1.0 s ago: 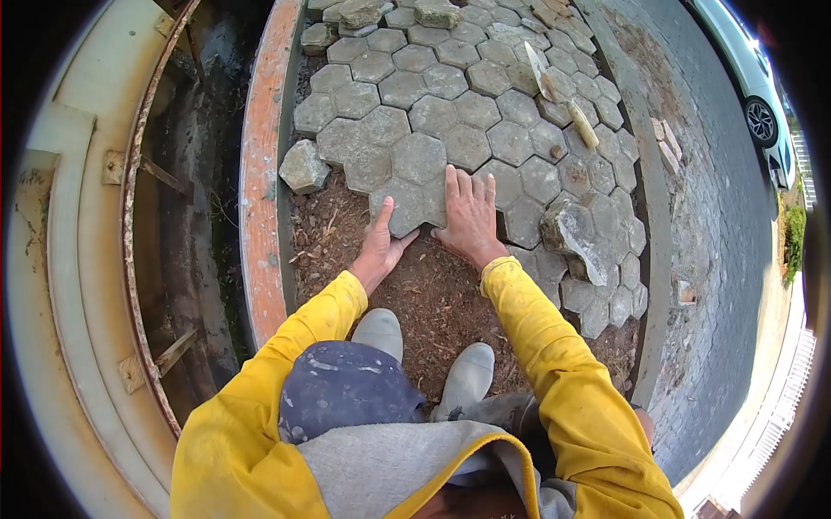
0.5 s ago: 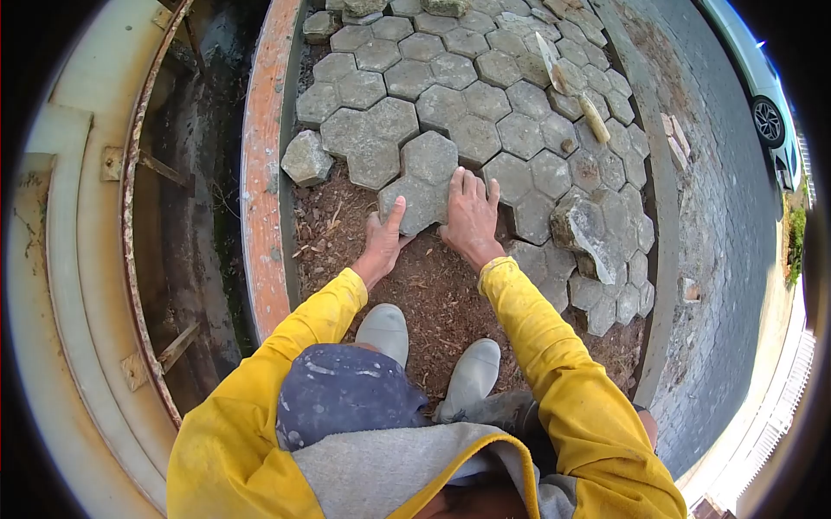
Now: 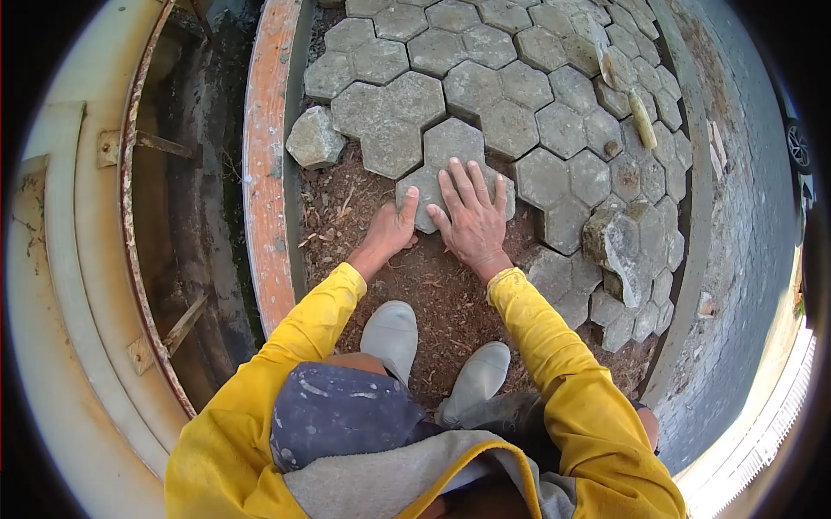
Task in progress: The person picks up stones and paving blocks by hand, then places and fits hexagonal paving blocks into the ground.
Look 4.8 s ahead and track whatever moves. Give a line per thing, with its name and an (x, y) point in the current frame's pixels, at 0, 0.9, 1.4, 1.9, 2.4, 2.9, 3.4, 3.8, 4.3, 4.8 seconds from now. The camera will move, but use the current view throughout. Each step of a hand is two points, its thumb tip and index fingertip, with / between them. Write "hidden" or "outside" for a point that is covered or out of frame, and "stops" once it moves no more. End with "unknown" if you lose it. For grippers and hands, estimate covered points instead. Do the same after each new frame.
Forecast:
gray three-hexagon paving block: (454, 175) (452, 159) (459, 165) (475, 181) stops
mortar-crusted three-hexagon paving block: (626, 247) (626, 247) (626, 247) (626, 247) (626, 247) (626, 247) (626, 242) (570, 279) (489, 272) (506, 270)
left hand: (415, 187)/(413, 212) (442, 191)/(437, 152) (441, 188)/(435, 149) (465, 191)/(455, 144) (523, 192)/(509, 155) (614, 206)/(596, 190) (632, 222)/(612, 211) (536, 248)/(533, 250) (446, 224)/(457, 235) (454, 211)/(438, 188)
right hand: (435, 205)/(445, 169) (457, 174)/(465, 144) (442, 148)/(463, 107) (686, 257)/(690, 240) (618, 346)/(617, 338) (657, 282)/(653, 278) (646, 260)/(644, 254) (588, 300)/(600, 282) (478, 327)/(530, 286) (484, 334)/(513, 295)

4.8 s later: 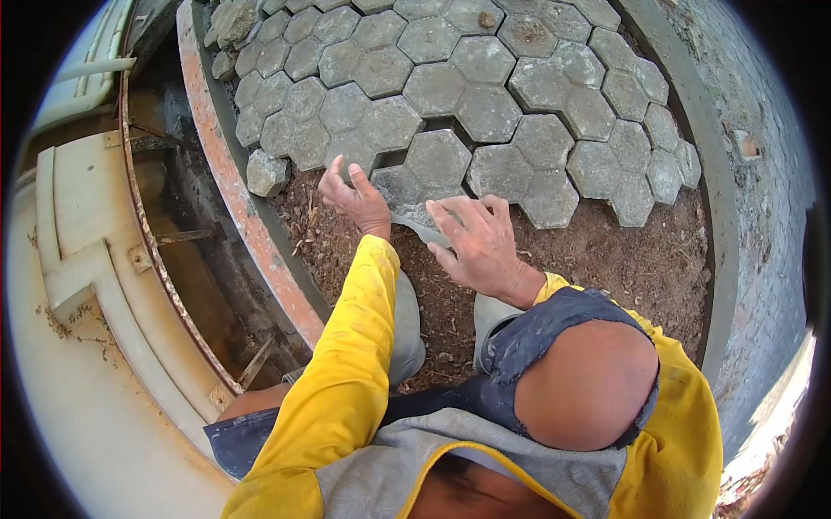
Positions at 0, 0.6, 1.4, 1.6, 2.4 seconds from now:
left hand: (352, 164)/(340, 155) (383, 188)/(368, 182) (365, 192)/(365, 181) (359, 190)/(365, 179) (371, 180)/(379, 181)
right hand: (437, 256)/(433, 204) (431, 227)/(410, 193) (377, 193)/(362, 142) (383, 170)/(368, 125) (463, 233)/(476, 235)

